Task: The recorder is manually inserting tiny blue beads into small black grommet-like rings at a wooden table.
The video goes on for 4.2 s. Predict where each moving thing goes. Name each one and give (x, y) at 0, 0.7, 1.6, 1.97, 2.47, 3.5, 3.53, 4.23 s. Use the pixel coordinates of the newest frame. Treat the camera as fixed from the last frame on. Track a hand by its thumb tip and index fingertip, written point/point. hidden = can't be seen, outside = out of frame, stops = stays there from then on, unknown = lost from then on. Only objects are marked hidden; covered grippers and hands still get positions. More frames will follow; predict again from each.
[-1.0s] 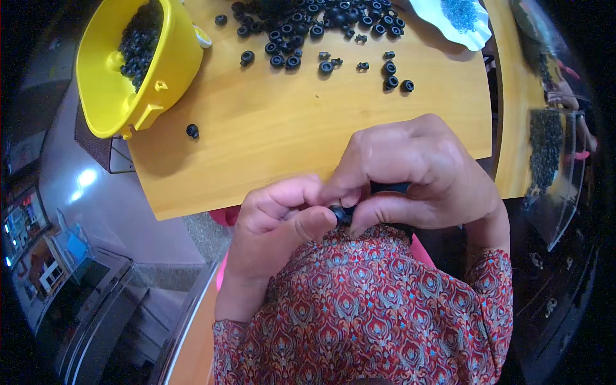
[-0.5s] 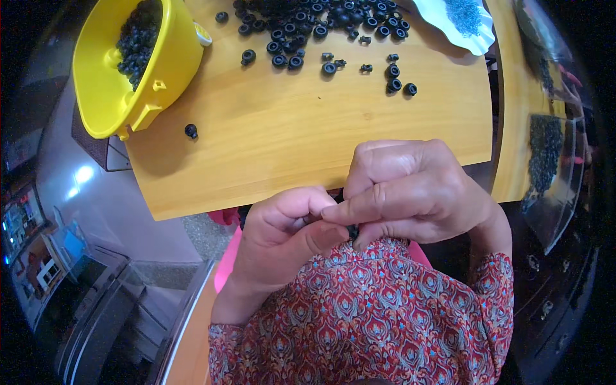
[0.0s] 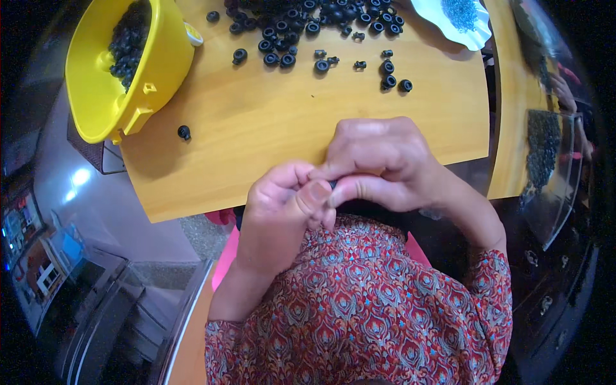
black grommet ring: (332, 188) (327, 194) (317, 189) (228, 138) hidden hidden hidden hidden
black grommet ring: (236, 29) (236, 29) (236, 29) (236, 29) (236, 29) hidden hidden (289, 240)
left hand: (323, 180)/(331, 187) (310, 187)/(324, 184) (319, 205)/(315, 178) (341, 218)/(339, 203) (339, 228)/(335, 213) (342, 233)/(341, 220) (342, 233)/(341, 220) (277, 248)/(237, 232)
right hand: (336, 201)/(327, 178) (342, 214)/(323, 175) (330, 196)/(331, 181) (241, 144)/(237, 120) (230, 55)/(226, 39) (258, 34)/(253, 28) (260, 34)/(254, 28) (303, 220)/(261, 191)

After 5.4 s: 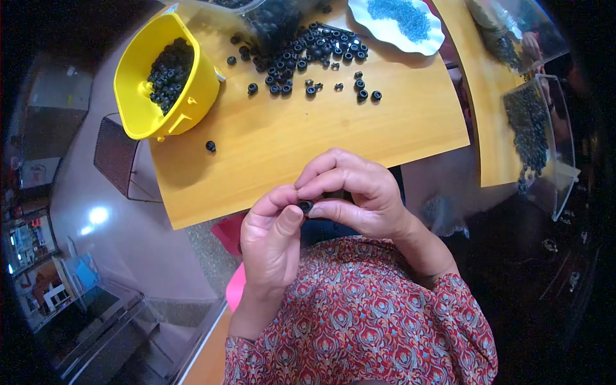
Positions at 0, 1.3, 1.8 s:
black grommet ring: (304, 206) (311, 178) (294, 158)
left hand: (285, 210)/(294, 186) (294, 178)/(309, 167) (281, 160)/(296, 154)
right hand: (313, 214)/(305, 193) (321, 187)/(316, 164) (371, 62)/(375, 54)

